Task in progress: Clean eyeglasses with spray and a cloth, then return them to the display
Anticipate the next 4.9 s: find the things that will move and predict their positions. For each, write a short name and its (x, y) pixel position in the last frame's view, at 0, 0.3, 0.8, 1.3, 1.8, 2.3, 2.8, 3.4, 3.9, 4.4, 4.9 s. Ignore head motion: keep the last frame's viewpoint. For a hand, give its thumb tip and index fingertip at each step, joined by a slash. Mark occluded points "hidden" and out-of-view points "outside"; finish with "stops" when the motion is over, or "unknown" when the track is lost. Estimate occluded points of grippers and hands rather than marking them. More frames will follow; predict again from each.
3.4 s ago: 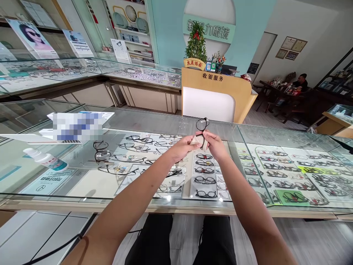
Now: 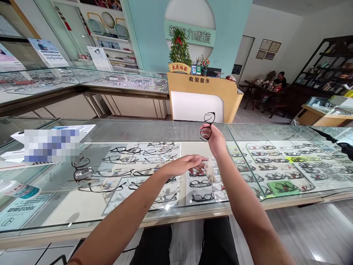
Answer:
black round-frame eyeglasses: (207, 126) (201, 130) (197, 142) (194, 139) (181, 116) (178, 87) (177, 89) (176, 87) (177, 84) (179, 86) (182, 87)
left hand: (204, 159)/(208, 162) (187, 141)/(186, 137) (193, 146)/(186, 129) (187, 141)/(182, 129) (175, 120)/(159, 105) (171, 99)/(148, 75) (169, 99)/(145, 75) (167, 95)/(144, 72) (165, 93)/(148, 77) (168, 95)/(152, 81) (171, 96)/(158, 86)
right hand: (211, 124)/(204, 126) (205, 128)/(198, 135) (197, 139)/(195, 150) (207, 130)/(196, 143) (190, 128)/(197, 112) (194, 103)/(205, 81) (194, 103)/(201, 89) (193, 101)/(202, 86) (194, 98)/(205, 86) stops

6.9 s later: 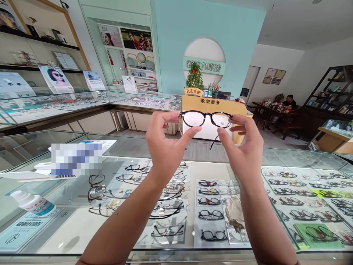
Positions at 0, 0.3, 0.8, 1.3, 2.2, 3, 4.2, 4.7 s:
black round-frame eyeglasses: (207, 119) (208, 118) (207, 118) (207, 118) (208, 118) (208, 117) (205, 119) (195, 138)
left hand: (198, 126)/(181, 115) (197, 125)/(182, 115) (199, 126)/(181, 114) (198, 125)/(182, 114) (199, 126)/(185, 114) (198, 126)/(183, 114) (200, 128)/(178, 114) (188, 144)/(176, 132)
right hand: (220, 130)/(231, 119) (221, 130)/(233, 118) (220, 130)/(229, 117) (220, 130)/(232, 117) (219, 130)/(232, 115) (219, 129)/(231, 117) (217, 130)/(228, 115) (214, 146)/(217, 137)

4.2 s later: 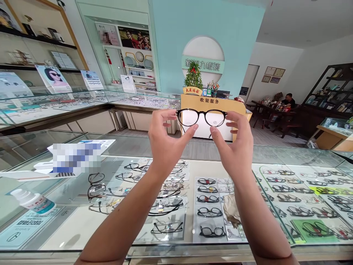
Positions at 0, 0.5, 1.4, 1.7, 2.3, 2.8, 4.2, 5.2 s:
black round-frame eyeglasses: (201, 117) (192, 138) (194, 154) (194, 155) (195, 156) (195, 156) (198, 164) (197, 160)
left hand: (196, 126)/(175, 113) (186, 142)/(173, 130) (188, 159)/(180, 148) (189, 159)/(181, 148) (189, 160)/(182, 148) (189, 160)/(182, 149) (194, 166)/(190, 152) (198, 165)/(198, 166)
right hand: (213, 128)/(224, 113) (211, 144)/(214, 135) (213, 153)/(208, 152) (212, 153)/(208, 152) (213, 152)/(204, 154) (212, 152)/(204, 155) (201, 162)/(199, 163) (201, 160)/(199, 162)

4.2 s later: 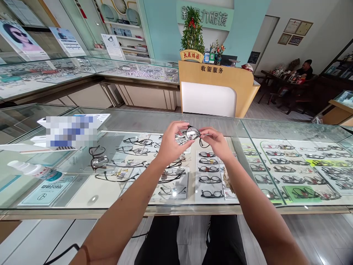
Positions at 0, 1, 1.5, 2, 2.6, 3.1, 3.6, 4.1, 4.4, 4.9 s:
black round-frame eyeglasses: (197, 137) (197, 133) (191, 134) (179, 128) (149, 133) (139, 140) stops
thin dark-rimmed eyeglasses: (99, 157) (99, 157) (99, 157) (99, 157) (99, 157) (99, 157) (99, 157) (95, 162) (94, 142) (191, 147)
left hand: (194, 140)/(189, 125) (198, 138)/(197, 140) (196, 137)/(192, 138) (182, 131)/(178, 132) (142, 134)/(143, 132) (141, 135)/(143, 136) (110, 140)/(108, 140) (100, 159)/(93, 155) (98, 148)/(92, 147) (183, 147)/(185, 145)
right hand: (201, 136)/(199, 137) (201, 134)/(199, 136) (195, 140)/(190, 137) (206, 136)/(201, 133) (204, 138)/(201, 139) (203, 139)/(200, 139) (203, 140)/(200, 140) (202, 141)/(199, 140) (204, 140)/(200, 140) (204, 137)/(204, 143)

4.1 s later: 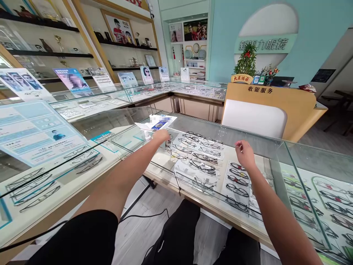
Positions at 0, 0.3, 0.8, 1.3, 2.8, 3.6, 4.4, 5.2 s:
thin dark-rimmed eyeglasses: (168, 141) (172, 129) (229, 147) (235, 148) (235, 139) (228, 132) (228, 131) (232, 133)
left hand: (169, 141)/(167, 138) (171, 134)/(169, 132) (222, 145)/(223, 145) (231, 148)/(234, 150) (234, 141)/(231, 143) (229, 134)/(226, 135) (227, 133)/(225, 133) (230, 139)/(228, 140)
right hand: (237, 146)/(235, 145) (239, 146)/(236, 145) (240, 142)/(239, 149) (236, 148)/(236, 151) (234, 141)/(235, 145) (244, 141)/(245, 143) (236, 141)/(234, 138) (245, 138)/(249, 128)

